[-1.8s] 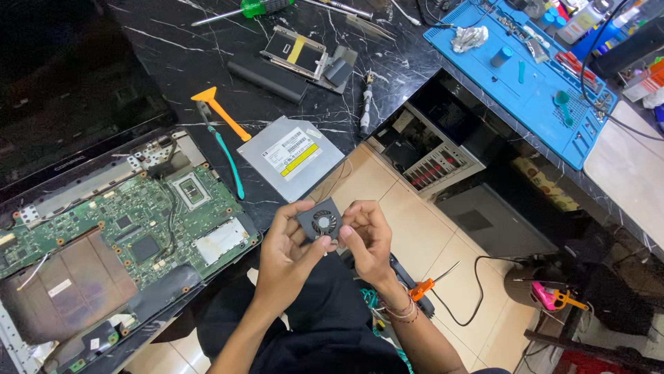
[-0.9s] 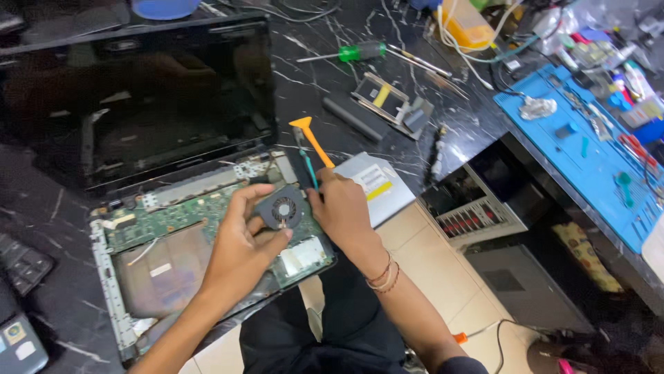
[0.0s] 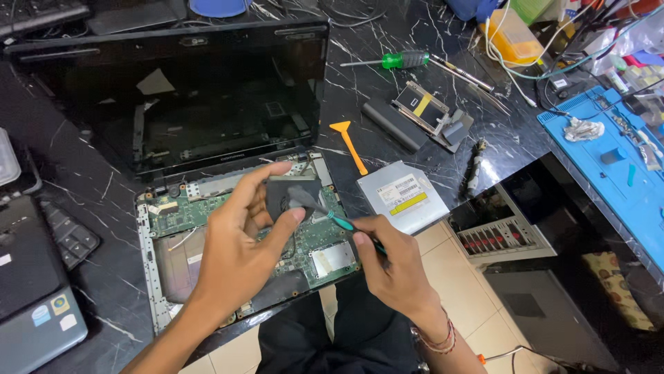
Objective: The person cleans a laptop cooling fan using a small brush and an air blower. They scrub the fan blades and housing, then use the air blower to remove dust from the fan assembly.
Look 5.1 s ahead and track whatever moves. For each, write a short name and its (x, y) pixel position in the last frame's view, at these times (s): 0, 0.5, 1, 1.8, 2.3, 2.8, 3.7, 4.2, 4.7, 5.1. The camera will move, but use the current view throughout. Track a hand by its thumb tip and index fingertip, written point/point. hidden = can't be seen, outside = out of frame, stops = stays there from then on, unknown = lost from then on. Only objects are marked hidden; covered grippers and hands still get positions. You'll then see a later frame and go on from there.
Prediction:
black laptop cooling fan: (293, 201) (317, 203) (317, 191) (305, 181) (322, 189) (323, 192) (330, 190) (354, 224) (353, 220) (351, 215)
teal-handled toothbrush: (343, 223) (375, 231) (384, 224) (397, 228) (383, 227) (392, 231) (403, 229) (395, 248) (383, 254) (403, 258)
left hand: (299, 211)/(290, 165) (323, 221)/(326, 143) (322, 211)/(330, 175) (308, 196)/(314, 182) (326, 212)/(302, 225) (330, 206)/(308, 221) (334, 198)/(334, 195) (357, 230)/(365, 225) (358, 233)/(353, 243) (354, 223)/(355, 232)
right hand: (359, 236)/(351, 229) (388, 244)/(385, 234) (397, 243)/(391, 231) (408, 248)/(403, 236) (387, 247)/(387, 233) (401, 250)/(403, 236) (408, 247)/(404, 243) (392, 263)/(378, 255) (374, 268)/(368, 255) (396, 274)/(384, 263)

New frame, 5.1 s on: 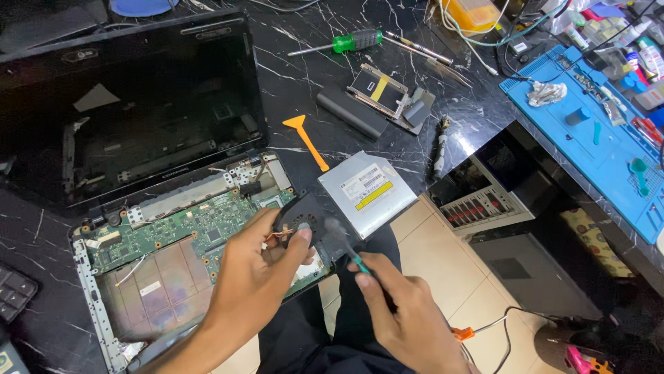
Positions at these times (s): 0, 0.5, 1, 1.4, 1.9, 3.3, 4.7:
black laptop cooling fan: (302, 223) (305, 223) (313, 228) (327, 241) (336, 255) (333, 242) (329, 235)
teal-handled toothbrush: (359, 263) (358, 264) (365, 263) (372, 278) (378, 262) (361, 278) (358, 272)
left hand: (305, 231)/(309, 240) (311, 235)/(324, 232) (317, 239)/(320, 244) (330, 252)/(332, 254) (338, 262)/(346, 257) (336, 256)/(339, 250) (328, 245)/(328, 256)
right hand: (359, 277)/(347, 266) (359, 278)/(344, 275) (365, 277)/(353, 268) (371, 292)/(359, 284) (376, 274)/(365, 265) (360, 291)/(353, 291) (356, 284)/(350, 276)

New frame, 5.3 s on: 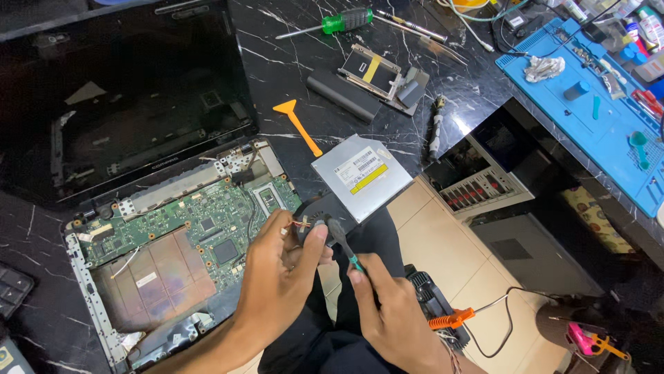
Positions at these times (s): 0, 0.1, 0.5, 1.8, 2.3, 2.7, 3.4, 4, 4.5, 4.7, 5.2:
black laptop cooling fan: (321, 220) (321, 219) (326, 222) (317, 212) (320, 215) (318, 211) (316, 209) (311, 211) (325, 216) (324, 215) (316, 211)
teal-handled toothbrush: (356, 263) (355, 260) (363, 250) (369, 254) (356, 255) (352, 247) (364, 259) (358, 252) (373, 254) stops
left hand: (321, 228)/(310, 246) (321, 230)/(310, 249) (327, 233)/(331, 234) (316, 221)/(320, 227) (318, 226)/(307, 239) (316, 221)/(314, 230) (313, 217)/(314, 228) (307, 220)/(299, 237) (320, 224)/(306, 246) (322, 226)/(331, 226) (314, 219)/(321, 223)
right hand: (353, 276)/(348, 270) (353, 272)/(348, 268) (361, 261)/(356, 249) (367, 262)/(358, 263) (352, 266)/(346, 265) (349, 259)/(343, 255) (362, 269)/(352, 269) (357, 264)/(351, 259) (370, 263)/(360, 267) stops

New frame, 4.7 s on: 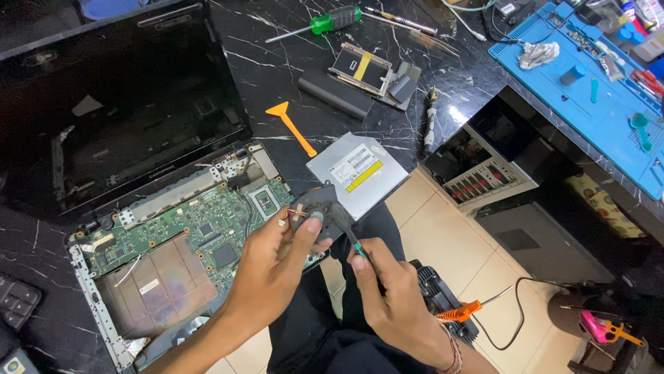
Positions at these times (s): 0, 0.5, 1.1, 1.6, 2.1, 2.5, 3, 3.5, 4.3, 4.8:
black laptop cooling fan: (317, 214) (309, 211) (308, 214) (298, 208) (305, 208) (309, 212) (308, 213) (305, 210) (297, 203) (306, 212)
teal-handled toothbrush: (359, 249) (364, 250) (348, 258) (365, 243) (348, 249) (352, 247) (355, 255) (365, 239) (359, 254) (352, 247)
left hand: (315, 225)/(325, 225) (307, 219)/(316, 223) (304, 224)/(290, 237) (299, 217)/(295, 230) (301, 216)/(310, 212) (315, 227)/(287, 220) (311, 224)/(296, 230) (310, 223)/(300, 232) (296, 209)/(289, 221) (307, 225)/(302, 236)
right hand: (359, 259)/(349, 262) (362, 259)/(353, 263) (345, 270)/(341, 272) (366, 255)/(357, 249) (345, 261)/(339, 252) (349, 259)/(342, 252) (352, 267)/(346, 264) (364, 251)/(359, 241) (357, 267)/(350, 260) (348, 256)/(343, 260)

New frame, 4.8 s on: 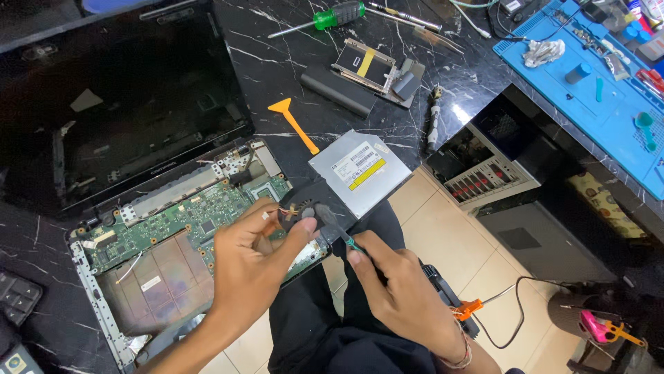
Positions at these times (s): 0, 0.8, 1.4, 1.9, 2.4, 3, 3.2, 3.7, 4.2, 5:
teal-handled toothbrush: (354, 245) (354, 240) (349, 242) (350, 239) (358, 236) (351, 247) (350, 236) (365, 221) (358, 227) (349, 237)
left hand: (309, 224)/(304, 235) (304, 218)/(305, 219) (306, 220)/(306, 224) (307, 222)/(310, 223) (302, 213)/(310, 214) (309, 217)/(306, 234) (307, 218)/(302, 238) (306, 217)/(307, 221) (308, 219)/(305, 225) (308, 219)/(305, 228)
right hand: (350, 255)/(345, 259) (355, 252)/(350, 244) (349, 256)/(347, 252) (350, 253)/(348, 246) (356, 249)/(353, 242) (349, 259)/(348, 257) (350, 249)/(348, 241) (364, 232)/(361, 238) (357, 241)/(356, 243) (347, 249)/(347, 244)

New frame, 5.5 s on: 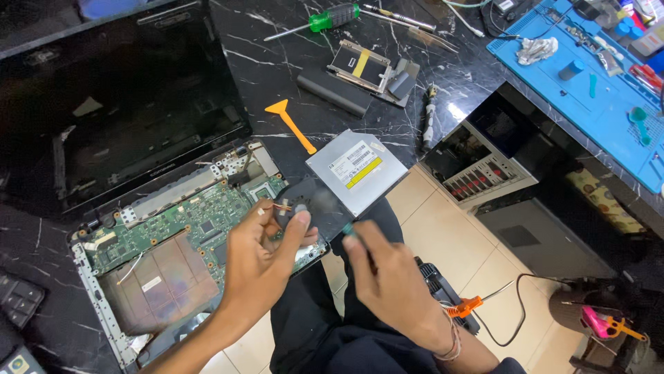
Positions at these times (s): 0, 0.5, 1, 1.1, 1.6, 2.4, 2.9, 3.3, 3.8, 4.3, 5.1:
teal-handled toothbrush: (349, 230) (348, 233) (346, 235) (349, 235) (348, 238) (343, 243) (346, 242) (348, 242) (341, 246) (343, 247) (366, 214)
left hand: (304, 217)/(302, 222) (309, 215)/(316, 216) (305, 213)/(310, 223) (303, 211)/(308, 213) (303, 212)/(310, 215) (304, 216)/(306, 227) (309, 226)/(312, 217) (299, 216)/(300, 220) (301, 222)/(299, 219) (306, 228)/(297, 215) (295, 224)/(296, 221)
right hand: (348, 243)/(348, 243) (346, 244)/(344, 241) (346, 247)/(344, 245) (349, 246)/(348, 245) (346, 250)/(345, 248) (343, 256)/(342, 254) (346, 254)/(347, 258) (348, 255)/(346, 254) (340, 259)/(337, 254) (342, 259)/(340, 255) (363, 225)/(363, 228)

